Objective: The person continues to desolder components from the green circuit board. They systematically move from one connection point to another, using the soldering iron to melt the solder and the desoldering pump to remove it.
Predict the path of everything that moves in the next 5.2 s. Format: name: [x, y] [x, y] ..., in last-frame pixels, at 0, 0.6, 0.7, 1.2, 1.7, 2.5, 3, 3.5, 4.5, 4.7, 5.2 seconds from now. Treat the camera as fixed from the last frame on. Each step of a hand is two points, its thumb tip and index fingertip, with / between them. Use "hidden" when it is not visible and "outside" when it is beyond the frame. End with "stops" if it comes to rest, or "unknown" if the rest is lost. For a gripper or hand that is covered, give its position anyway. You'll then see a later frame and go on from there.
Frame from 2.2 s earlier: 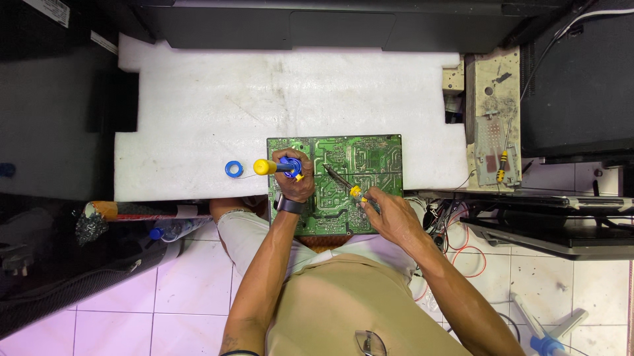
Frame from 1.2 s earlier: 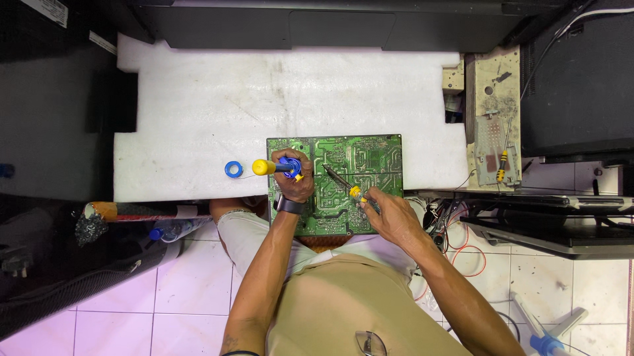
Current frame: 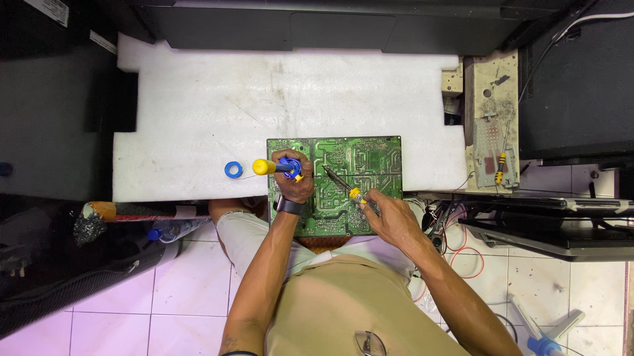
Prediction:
blue and yellow desoldering pump: [289, 167] [288, 167] [290, 168] [289, 168] [289, 170] [284, 166] [288, 156] [293, 152] [297, 212] [319, 230] [332, 247]
soldering iron with yellow collar: [356, 194] [355, 193] [355, 194] [354, 193] [356, 194] [356, 191] [358, 190] [358, 190] [387, 186] [396, 182] [403, 188]
left hand: [309, 159]/[295, 158] [310, 159]/[295, 158] [310, 159]/[295, 158] [310, 159]/[296, 158] [310, 160]/[295, 158] [304, 155]/[291, 155] [304, 156]/[291, 144] [308, 153]/[296, 141] [303, 217]/[297, 205] [316, 238]/[315, 225] [340, 252]/[330, 239]
right hand: [366, 209]/[367, 206] [366, 211]/[367, 206] [366, 210]/[366, 206] [364, 209]/[361, 205] [367, 211]/[366, 206] [367, 207]/[367, 202] [370, 204]/[365, 199] [369, 204]/[365, 199] [400, 207]/[401, 196] [403, 199]/[408, 190] [410, 207]/[414, 197]

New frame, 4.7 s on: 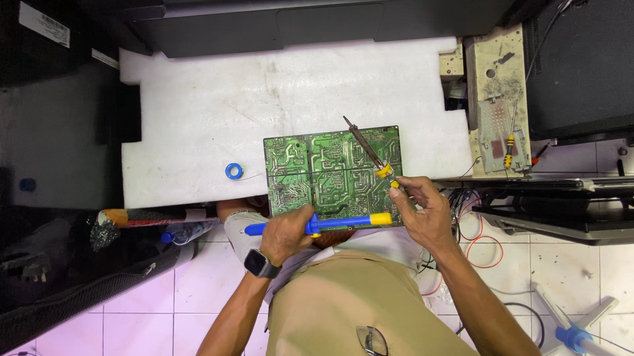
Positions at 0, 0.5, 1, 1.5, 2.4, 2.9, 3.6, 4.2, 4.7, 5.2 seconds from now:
blue and yellow desoldering pump: [315, 225] [325, 242] [337, 247] [343, 229] [292, 156] [296, 158] [293, 158] [295, 157] stops
soldering iron with yellow collar: [384, 172] [389, 178] [404, 163] [393, 151] [356, 184] [353, 183] [351, 183] [351, 182] [350, 182] [347, 186]
left hand: [313, 234]/[311, 220] [334, 246]/[323, 234] [358, 234]/[356, 238] [364, 223]/[373, 220] [302, 161]/[291, 153] [308, 165]/[298, 155] stops
right hand: [392, 189]/[396, 180] [397, 197]/[401, 187] [407, 187]/[412, 179] [397, 171]/[401, 164] [367, 200]/[367, 192] [365, 197]/[364, 191] [362, 197]/[362, 190] [364, 196]/[361, 190] [360, 196]/[358, 189] [357, 203]/[357, 197]

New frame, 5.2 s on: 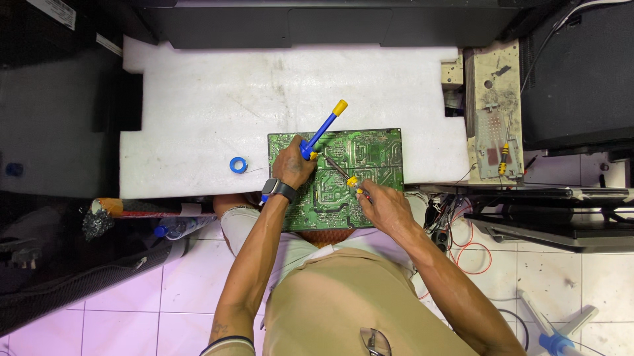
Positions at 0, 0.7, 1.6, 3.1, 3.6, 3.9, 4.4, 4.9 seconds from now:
blue and yellow desoldering pump: [305, 150] [302, 150] [278, 128] [291, 154] [287, 154] [286, 153] [280, 152] [290, 149]
left hand: [315, 159]/[306, 148] [313, 159]/[304, 149] [296, 123]/[282, 123] [310, 156]/[293, 142] [304, 156]/[288, 141] [303, 155]/[286, 140] [295, 151]/[280, 138] [305, 157]/[290, 148]
right hand: [362, 199]/[361, 194] [361, 197]/[361, 192] [361, 197]/[360, 192] [360, 195]/[360, 189] [361, 194]/[361, 189] [363, 188]/[358, 181] [363, 193]/[357, 185] [365, 194]/[363, 189]

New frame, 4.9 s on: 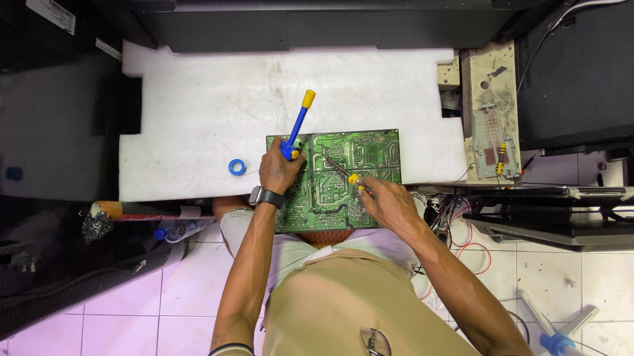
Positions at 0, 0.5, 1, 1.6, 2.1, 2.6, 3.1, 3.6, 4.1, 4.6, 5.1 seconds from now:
blue and yellow desoldering pump: [288, 150] [292, 148] [295, 148] [298, 149] [297, 149] [297, 151] [298, 152] stops
left hand: [303, 158]/[289, 149] [305, 157]/[292, 146] [310, 155]/[297, 145] [311, 157]/[300, 147] stops

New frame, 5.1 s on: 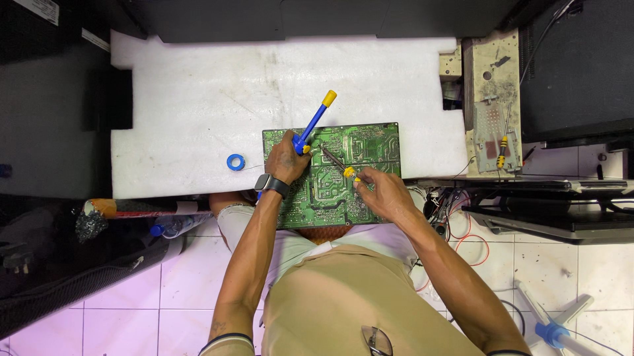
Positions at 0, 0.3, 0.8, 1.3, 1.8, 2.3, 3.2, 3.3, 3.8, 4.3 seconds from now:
blue and yellow desoldering pump: [298, 144] [298, 144] [298, 144] [300, 143] [301, 144] [299, 140] [257, 129] [257, 129] [268, 136] [281, 150]
left hand: [311, 155]/[298, 144] [311, 155]/[298, 143] [312, 153]/[298, 142] [313, 155]/[300, 143] [311, 153]/[301, 142] [310, 150]/[300, 139] [278, 118]/[265, 124] [279, 116]/[266, 123] [291, 128]/[274, 124] [302, 151]/[282, 138]

